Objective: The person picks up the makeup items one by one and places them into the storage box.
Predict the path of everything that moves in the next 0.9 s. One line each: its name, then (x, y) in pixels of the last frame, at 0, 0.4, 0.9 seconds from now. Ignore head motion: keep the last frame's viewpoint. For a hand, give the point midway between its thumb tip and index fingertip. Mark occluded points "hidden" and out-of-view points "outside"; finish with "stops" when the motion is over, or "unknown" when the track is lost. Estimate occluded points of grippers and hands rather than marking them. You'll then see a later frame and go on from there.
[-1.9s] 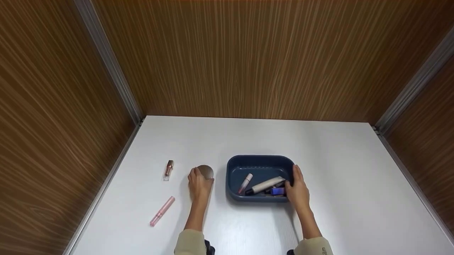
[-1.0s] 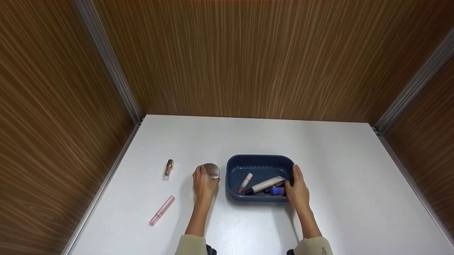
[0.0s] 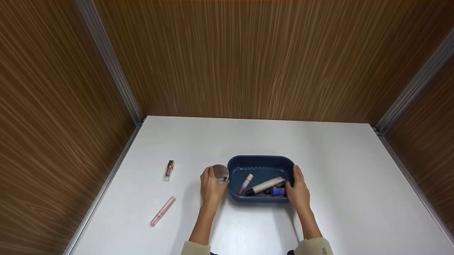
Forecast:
round silver powder compact: (219, 174) (224, 174) (229, 174)
left hand: (224, 172) (228, 172) (233, 172)

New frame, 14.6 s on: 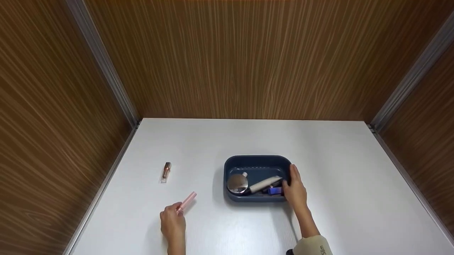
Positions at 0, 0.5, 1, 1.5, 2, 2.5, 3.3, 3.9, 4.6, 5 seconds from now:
long pink makeup tube: (184, 205) (189, 203) (194, 202) (198, 200) (200, 200) (202, 197) (208, 193) (211, 191) (215, 186) (219, 184)
left hand: (185, 206) (190, 203) (196, 202) (201, 201) (203, 200) (205, 197) (210, 193) (213, 190) (217, 186) (221, 183)

